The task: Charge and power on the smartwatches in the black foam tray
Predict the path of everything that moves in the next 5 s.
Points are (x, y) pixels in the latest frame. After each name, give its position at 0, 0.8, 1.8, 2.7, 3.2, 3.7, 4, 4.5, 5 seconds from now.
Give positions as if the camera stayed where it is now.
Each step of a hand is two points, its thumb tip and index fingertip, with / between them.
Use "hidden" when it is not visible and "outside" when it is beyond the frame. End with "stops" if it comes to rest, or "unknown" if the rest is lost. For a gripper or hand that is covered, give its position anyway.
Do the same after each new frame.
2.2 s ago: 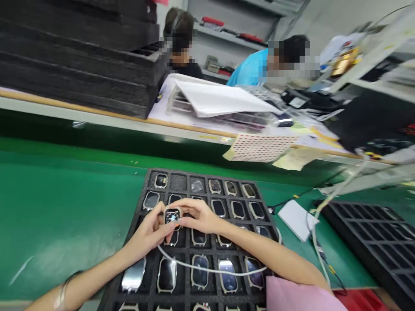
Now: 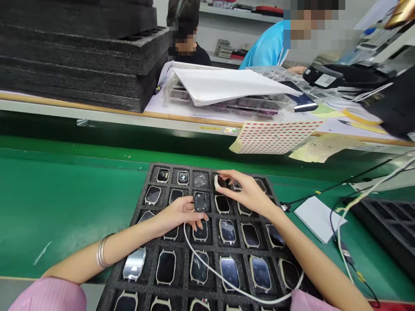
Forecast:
black charging dock with white cable: (200, 201) hidden hidden (202, 210) (225, 207) hidden hidden hidden hidden
silver smartwatch: (221, 182) (196, 208) (199, 212) (227, 185) stops
silver smartwatch: (235, 182) (235, 182) (235, 182) (243, 184) (246, 184) (220, 210) (220, 208) (219, 213) (219, 215)
left hand: (207, 215)/(206, 209) (204, 214)/(203, 209) (205, 217)/(204, 210) (213, 216)/(208, 219) (238, 224)/(233, 215) (229, 232)/(227, 210) (229, 221)/(227, 213) (226, 220)/(222, 217) (226, 222)/(224, 215)
right hand: (217, 190)/(214, 175) (197, 218)/(191, 200) (197, 223)/(193, 202) (231, 188)/(226, 175) (244, 192)/(243, 181) (223, 220)/(217, 201) (222, 217)/(215, 200) (220, 221)/(215, 204) (220, 224)/(214, 205)

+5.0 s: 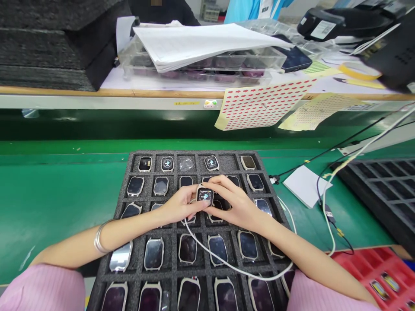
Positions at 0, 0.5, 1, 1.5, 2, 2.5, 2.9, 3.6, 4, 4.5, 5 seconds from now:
black charging dock with white cable: hidden (208, 192) (210, 191) hidden hidden hidden hidden (208, 201) (206, 205) (211, 202) hidden
silver smartwatch: (205, 196) (234, 161) (232, 163) stops
silver smartwatch: (248, 162) (252, 160) (256, 159) (206, 189) (206, 191) (205, 196) (205, 197) (251, 159) (248, 162) stops
silver smartwatch: (255, 181) (255, 181) (255, 181) (255, 181) (255, 181) (255, 181) (255, 181) (255, 181) (259, 190) (246, 189) (205, 195)
left hand: (212, 202)/(212, 195) (219, 203)/(219, 195) (220, 201)/(215, 199) (216, 210)/(216, 193) (213, 200)/(209, 198) (213, 204)/(207, 202) (212, 204)/(210, 200) (219, 215)/(215, 208) (218, 218)/(208, 221) (219, 224)/(218, 211) (214, 204)/(212, 200)
right hand: (207, 205)/(199, 186) (234, 167)/(232, 153) (254, 165)/(251, 156) (210, 199)/(201, 183) (207, 200)/(198, 185) (204, 208)/(201, 187) (205, 207)/(201, 187) (246, 167)/(245, 154) (262, 196)/(257, 183) (247, 204)/(243, 181) (207, 204)/(200, 187)

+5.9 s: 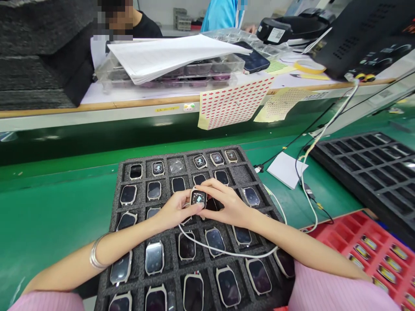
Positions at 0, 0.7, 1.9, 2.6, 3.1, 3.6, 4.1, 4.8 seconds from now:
silver smartwatch: (198, 200) (201, 200) (242, 173) stops
silver smartwatch: (221, 177) (221, 177) (198, 195) stops
left hand: (205, 205)/(205, 201) (208, 210)/(207, 200) (207, 211)/(207, 198) (203, 200)/(202, 200) (204, 203)/(205, 199) (204, 201)/(207, 197) (205, 202)/(206, 202) (199, 199)/(204, 209)
right hand: (199, 210)/(193, 188) (205, 208)/(198, 189) (202, 201)/(196, 187) (198, 205)/(192, 187) (199, 205)/(192, 187) (198, 209)/(193, 188) (201, 208)/(195, 190) (202, 196)/(195, 186)

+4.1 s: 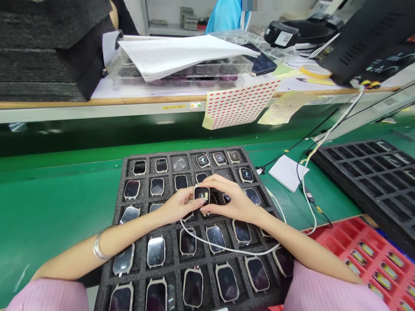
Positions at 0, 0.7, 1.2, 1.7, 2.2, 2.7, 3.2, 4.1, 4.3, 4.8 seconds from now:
black charging dock with white cable: hidden hidden (198, 194) (198, 196) (192, 186) hidden hidden hidden hidden (174, 197)
silver smartwatch: (202, 195) (201, 194) (210, 188) (224, 179) (224, 175) stops
silver smartwatch: (201, 178) (201, 178) (201, 178) (201, 178) (202, 178) (192, 188) (193, 190) (194, 190) (197, 188) (200, 180)
left hand: (209, 200)/(208, 200) (203, 197)/(207, 207) (209, 207)/(210, 195) (206, 211)/(208, 200) (201, 206)/(199, 195) (201, 194)/(197, 193) (201, 195)/(201, 194) (201, 195)/(200, 194) (205, 203)/(204, 195) (181, 206)/(180, 207)
right hand: (204, 205)/(199, 188) (206, 194)/(199, 184) (209, 196)/(205, 177) (212, 186)/(206, 175) (201, 188)/(197, 174) (193, 196)/(187, 180) (195, 199)/(188, 181) (194, 200)/(190, 180) (198, 194)/(193, 178) (188, 187)/(183, 178)

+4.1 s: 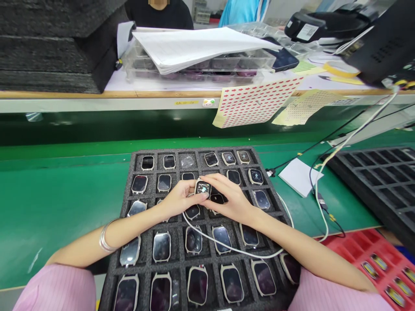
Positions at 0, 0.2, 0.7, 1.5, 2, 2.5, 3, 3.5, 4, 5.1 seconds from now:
black charging dock with white cable: hidden hidden (182, 195) hidden hidden hidden (180, 204) (169, 206) hidden hidden
silver smartwatch: (203, 189) (207, 187) (210, 179) (211, 176) stops
silver smartwatch: (187, 176) (187, 176) (187, 176) (181, 193) (180, 198) (186, 186) (192, 176) stops
silver smartwatch: (164, 182) (164, 182) (164, 182) (164, 182) (164, 182) (164, 182) (164, 182) (163, 179) (168, 207) (164, 207)
left hand: (210, 195)/(208, 194) (214, 203)/(212, 195) (189, 204)/(188, 205) (186, 200)/(187, 196) (186, 205)/(185, 209) unknown
right hand: (203, 199)/(199, 179) (207, 194)/(203, 177) (196, 186)/(191, 176) (184, 201)/(176, 186) (178, 242)/(143, 245) (168, 245)/(144, 222) (187, 191)/(185, 175) (163, 188)/(164, 176) (172, 216)/(164, 198) (167, 216)/(160, 199)

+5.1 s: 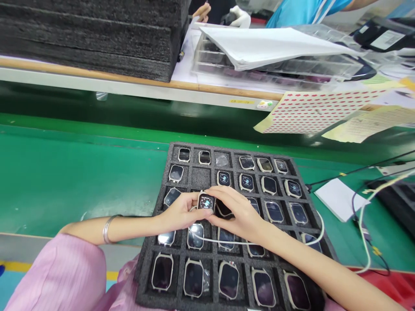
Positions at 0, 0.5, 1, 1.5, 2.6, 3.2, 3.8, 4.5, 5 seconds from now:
black charging dock with white cable: hidden hidden hidden (190, 213) hidden hidden hidden (186, 216) (186, 231)
silver smartwatch: (206, 203) (206, 203) (208, 203) (202, 175) (198, 178) stops
silver smartwatch: (176, 173) (176, 173) (176, 173) (176, 173) (185, 208) (184, 213) (183, 214) (183, 174) (171, 174)
left hand: (213, 211)/(212, 209) (214, 211)/(213, 208) (215, 212)/(213, 207) (202, 230)/(199, 221) (192, 217)/(191, 214) (192, 217)/(193, 212) (192, 218)/(194, 211) (197, 241)/(195, 221) (192, 246)/(192, 237)
right hand: (208, 212)/(205, 194) (209, 213)/(206, 194) (211, 212)/(207, 195) (196, 181)/(195, 168) (185, 218)/(182, 203) (185, 223)/(182, 204) (185, 225)/(182, 204) (181, 184)/(182, 171) (163, 205)/(177, 191)

